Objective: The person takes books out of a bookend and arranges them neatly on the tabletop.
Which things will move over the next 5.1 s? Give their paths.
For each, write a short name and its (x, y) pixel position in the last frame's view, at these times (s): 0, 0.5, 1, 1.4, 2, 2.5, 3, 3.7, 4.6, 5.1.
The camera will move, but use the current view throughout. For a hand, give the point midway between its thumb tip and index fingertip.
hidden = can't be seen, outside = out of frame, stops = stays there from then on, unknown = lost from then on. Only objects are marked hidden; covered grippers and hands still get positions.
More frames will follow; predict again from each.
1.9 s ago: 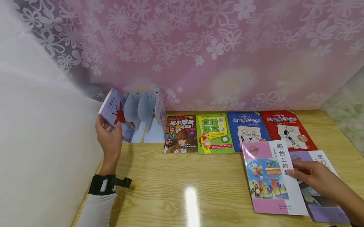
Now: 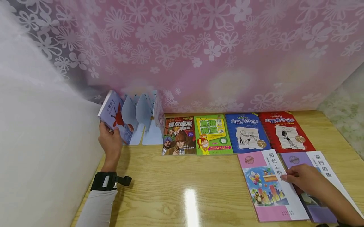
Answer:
lavender book with red deer cover: (117, 117) (117, 117) (116, 121) (116, 123) (116, 129) (115, 133) (113, 136) (124, 138) (150, 141) (166, 143)
left hand: (115, 122) (116, 123) (114, 127) (113, 130) (114, 135) (112, 139) (108, 144) (118, 149) (143, 150) (158, 150)
right hand: (282, 178) (283, 178) (285, 173) (283, 168) (273, 166) (266, 163) (260, 159) (248, 153) (228, 148) (215, 148)

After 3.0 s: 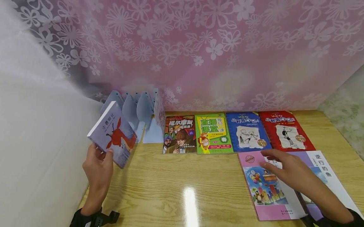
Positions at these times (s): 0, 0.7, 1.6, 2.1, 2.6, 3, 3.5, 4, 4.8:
lavender book with red deer cover: (114, 134) (125, 136) (152, 139) (167, 141) (183, 147) (188, 151) (192, 155) (194, 160) (203, 174)
left hand: (110, 141) (119, 147) (144, 148) (159, 149) (171, 152) (176, 154) (178, 152) (171, 146) (169, 147)
right hand: (261, 158) (249, 152) (229, 147) (216, 146) (208, 145) (208, 143) (212, 150) (214, 158) (224, 169)

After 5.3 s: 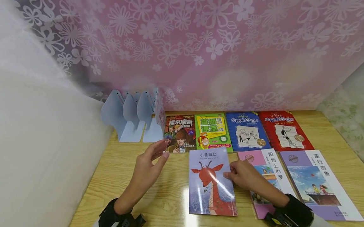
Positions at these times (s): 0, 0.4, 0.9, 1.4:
lavender book with red deer cover: (212, 181) (217, 183) (222, 183) (224, 183)
right hand: (231, 175) (235, 176) (240, 178) (242, 178)

